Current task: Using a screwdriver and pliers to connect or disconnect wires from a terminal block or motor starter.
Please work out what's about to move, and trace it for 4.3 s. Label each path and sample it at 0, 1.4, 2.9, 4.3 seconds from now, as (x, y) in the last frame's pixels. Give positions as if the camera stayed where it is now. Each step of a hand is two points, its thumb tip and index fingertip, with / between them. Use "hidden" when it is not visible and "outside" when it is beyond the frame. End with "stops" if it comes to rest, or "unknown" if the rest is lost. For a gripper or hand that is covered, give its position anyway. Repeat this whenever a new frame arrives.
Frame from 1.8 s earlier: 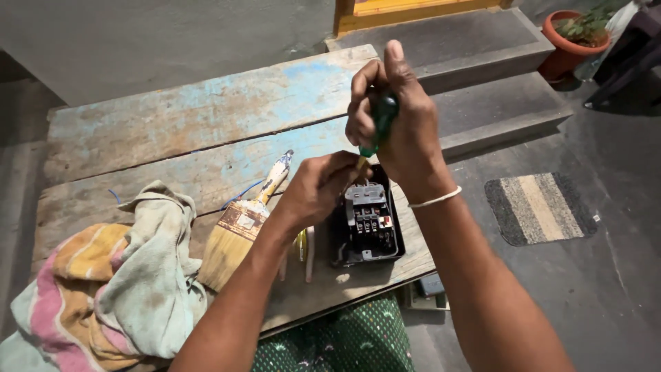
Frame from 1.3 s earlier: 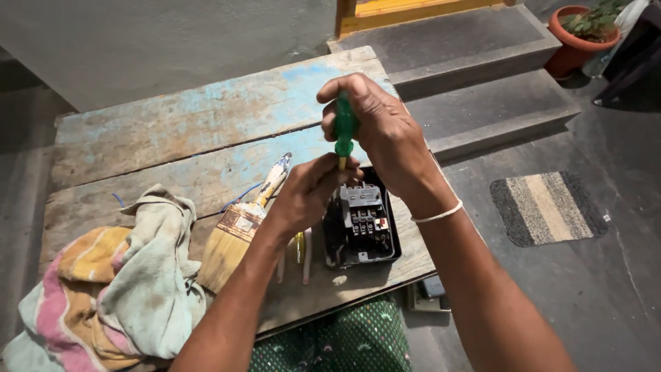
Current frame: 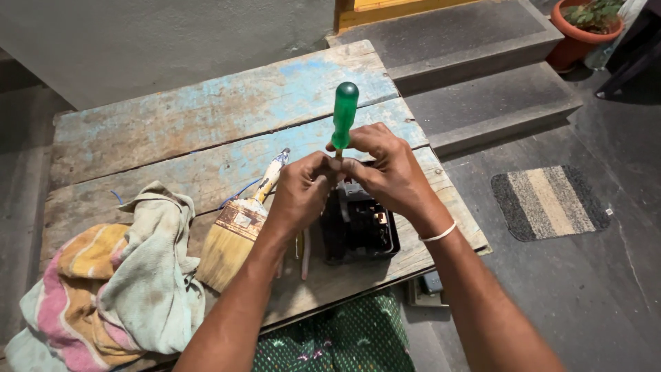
green-handled screwdriver: (341, 136) (351, 140) (392, 183) (413, 158)
grey contactor cover: (357, 192) (357, 192) (359, 193) (377, 151)
left hand: (340, 171)/(349, 167) (343, 163)/(348, 166) (336, 194)/(334, 193) (332, 199)/(315, 172)
right hand: (336, 164)/(333, 146) (334, 163)/(336, 130) (376, 190)/(380, 183) (394, 168)/(397, 153)

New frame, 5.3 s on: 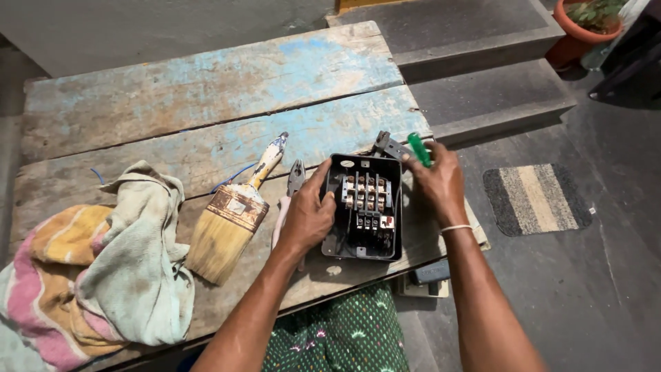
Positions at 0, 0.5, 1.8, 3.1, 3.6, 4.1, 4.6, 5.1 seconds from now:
green-handled screwdriver: (423, 156) (450, 128) (456, 150) (399, 164) (418, 159) (418, 162) (405, 165) (405, 168)
left hand: (332, 194)/(326, 154) (334, 192)/(334, 163) (350, 210)/(351, 175) stops
right hand: (407, 158)/(423, 148) (522, 87)/(451, 121) (536, 117)/(469, 141) (433, 116)/(400, 137) (472, 113)/(434, 131) (474, 113)/(435, 129) (457, 109)/(418, 124) (443, 108)/(416, 146)

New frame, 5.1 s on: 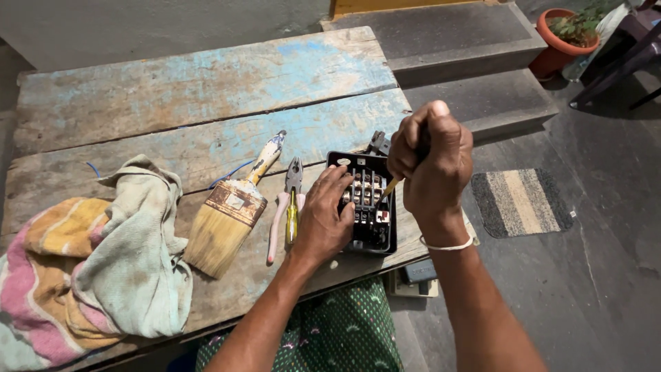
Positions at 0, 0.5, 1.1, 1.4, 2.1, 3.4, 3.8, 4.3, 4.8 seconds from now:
green-handled screwdriver: (408, 165) (410, 163) (416, 160) (415, 161) (420, 165) (414, 161) (413, 156) (428, 150) (410, 158)
right hand: (445, 109)/(418, 145) (450, 104)/(424, 138) (462, 101)/(430, 136) (465, 102)/(432, 136) (475, 107)/(439, 138) (455, 110)/(431, 153) (449, 99)/(430, 147) (457, 103)/(449, 145) (445, 98)/(413, 145)

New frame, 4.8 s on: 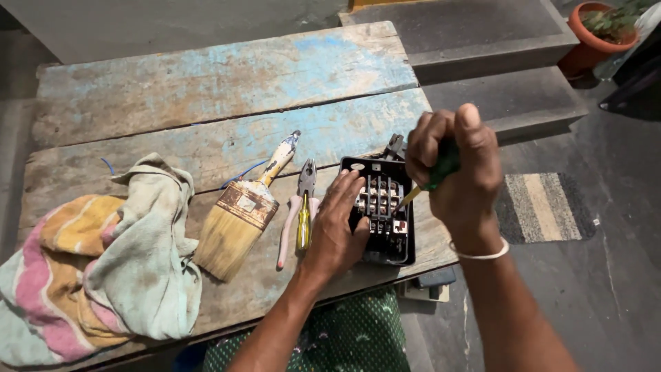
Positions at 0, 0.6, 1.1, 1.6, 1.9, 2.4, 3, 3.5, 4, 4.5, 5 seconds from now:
green-handled screwdriver: (431, 179) (442, 177) (443, 175) (451, 173) (444, 174) (441, 173) (445, 179) (450, 176) (458, 178) (478, 179) (470, 181)
left hand: (362, 223)/(360, 179) (363, 222)/(359, 179) (362, 222)/(360, 181) (362, 211)/(367, 181) (357, 203)/(369, 186) (398, 200)/(410, 183) (415, 199)/(411, 197) (417, 205)/(416, 193) (348, 213)/(340, 177) (339, 214)/(334, 176) (338, 215)/(334, 178)
right hand: (474, 117)/(434, 164) (490, 109)/(445, 162) (516, 102)/(462, 138) (510, 108)/(469, 151) (518, 110)/(459, 146) (505, 120)/(452, 150) (499, 94)/(456, 149) (514, 105)/(463, 151) (539, 98)/(461, 148) (598, 118)/(515, 167) (585, 132)/(509, 159)

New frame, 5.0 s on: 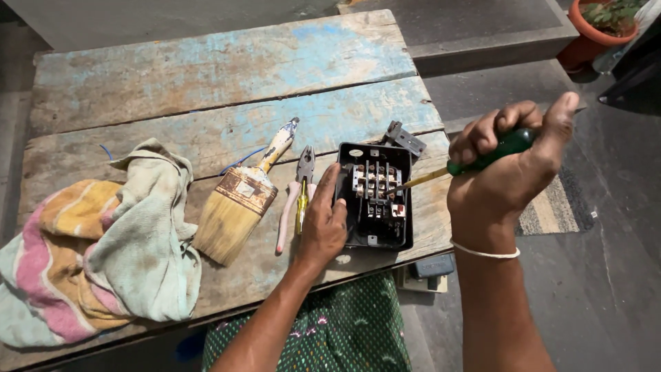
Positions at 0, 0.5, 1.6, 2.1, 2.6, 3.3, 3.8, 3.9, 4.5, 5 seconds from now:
green-handled screwdriver: (467, 162) (464, 164) (419, 155) (417, 153) (416, 156) (418, 155) (415, 156) (419, 158) (448, 147) (474, 160)
right hand: (578, 111)/(505, 140) (579, 114)/(509, 136) (493, 79)/(440, 125) (483, 81)/(434, 127) (449, 92)/(431, 131) (458, 88)/(437, 129) (452, 92)/(427, 120) (457, 94)/(436, 123) (495, 94)/(469, 130) (561, 117)/(520, 144)

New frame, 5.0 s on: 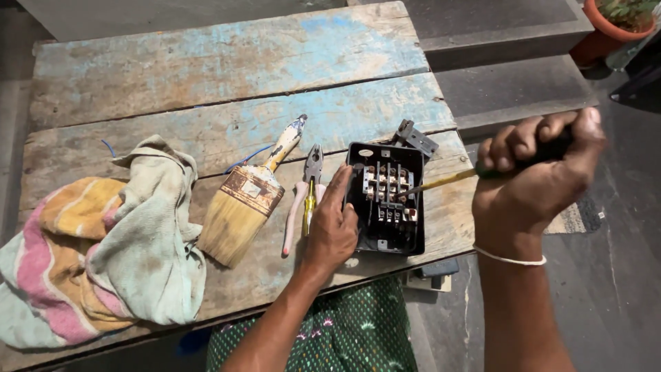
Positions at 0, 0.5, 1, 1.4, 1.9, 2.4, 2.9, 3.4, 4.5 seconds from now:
green-handled screwdriver: (491, 167) (493, 169) (487, 165) (495, 165) (494, 163) (443, 156) (441, 157) (439, 151) (434, 159)
right hand: (588, 125)/(543, 152) (598, 133)/(549, 157) (588, 120)/(536, 146) (599, 121)/(554, 138) (592, 120)/(549, 137) (508, 87)/(469, 125) (496, 82)/(463, 117) (488, 79)/(461, 128) (475, 89)/(448, 139)

